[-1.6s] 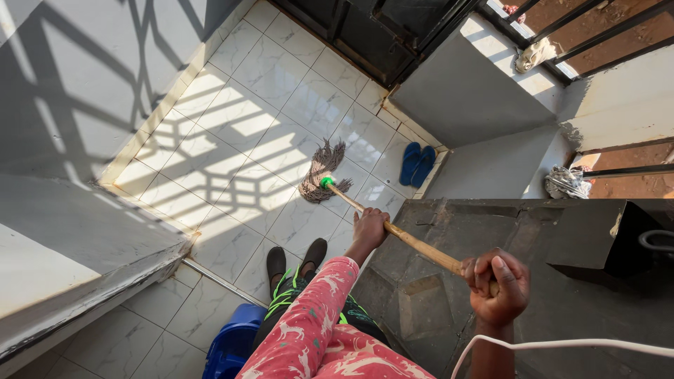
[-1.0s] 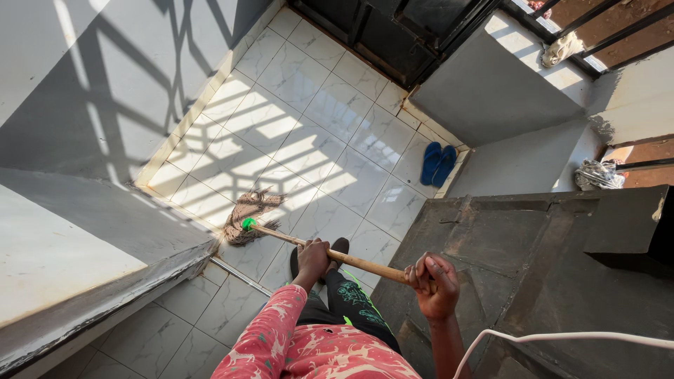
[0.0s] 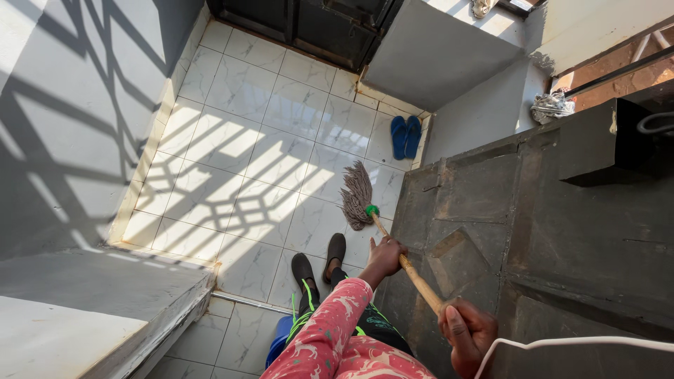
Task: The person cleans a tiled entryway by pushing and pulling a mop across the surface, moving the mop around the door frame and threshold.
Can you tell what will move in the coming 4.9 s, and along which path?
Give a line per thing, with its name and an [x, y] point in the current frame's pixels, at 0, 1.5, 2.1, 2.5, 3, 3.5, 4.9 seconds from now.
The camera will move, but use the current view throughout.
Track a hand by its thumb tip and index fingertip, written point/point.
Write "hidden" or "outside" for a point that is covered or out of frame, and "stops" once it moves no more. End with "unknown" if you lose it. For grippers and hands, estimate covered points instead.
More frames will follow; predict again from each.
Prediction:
string mop with wooden handle: [383, 233] [419, 234] [398, 280] [396, 257] [366, 248] [298, 255] [419, 314]
left hand: [403, 261]/[404, 255] [409, 261]/[409, 257] [408, 306]/[405, 298] [414, 287]/[412, 282] [394, 270]/[394, 267] [330, 267]/[329, 263] [420, 323]/[423, 320]
right hand: [450, 307]/[443, 326] [460, 347]/[456, 358] [502, 331]/[487, 347] [514, 341]/[499, 356] [540, 320]/[520, 326] [451, 286]/[439, 298] outside

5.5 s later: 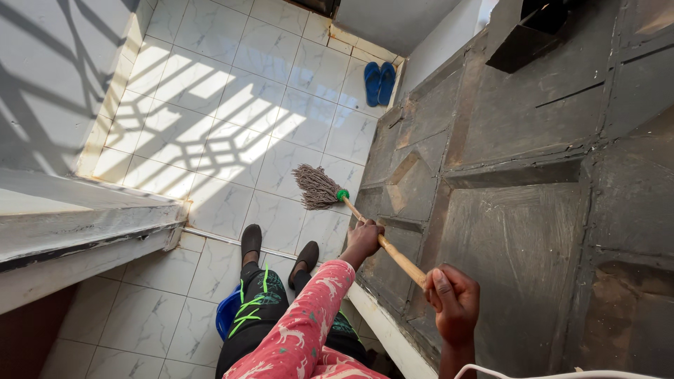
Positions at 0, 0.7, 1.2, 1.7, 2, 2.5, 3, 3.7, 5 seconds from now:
string mop with wooden handle: [360, 218] [273, 239] [224, 259] [312, 298] [318, 298] [272, 295] [211, 299] [264, 277] [221, 322]
left hand: [382, 242]/[381, 238] [314, 261]/[315, 259] [260, 280]/[262, 277] [332, 318]/[335, 313] [347, 310]/[348, 303] [320, 296]/[322, 293] [261, 301]/[258, 297] [289, 304]/[287, 293] [256, 330]/[258, 322]
right hand: [437, 271]/[428, 290] [405, 292]/[389, 302] [318, 339]/[305, 356] outside outside [401, 332]/[396, 345] [311, 366]/[309, 377] outside outside

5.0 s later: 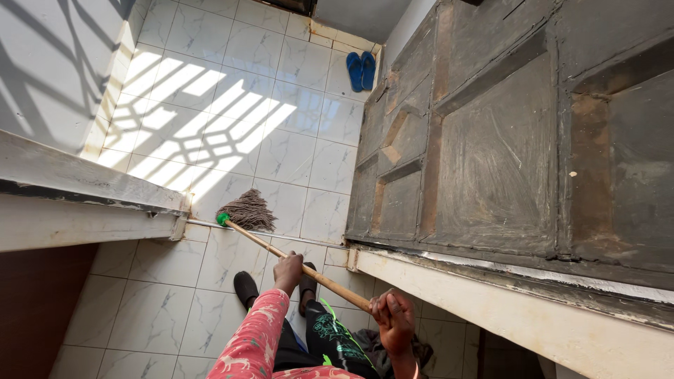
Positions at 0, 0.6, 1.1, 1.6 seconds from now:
string mop with wooden handle: [274, 251] [346, 234] [350, 232] [277, 221]
left hand: [301, 269]/[301, 263] [361, 263]/[362, 258] [373, 254]/[372, 247] [318, 233]/[319, 231]
right hand: [396, 293]/[386, 308] [443, 323]/[429, 337] [439, 259]/[429, 273] [407, 215]/[400, 226]

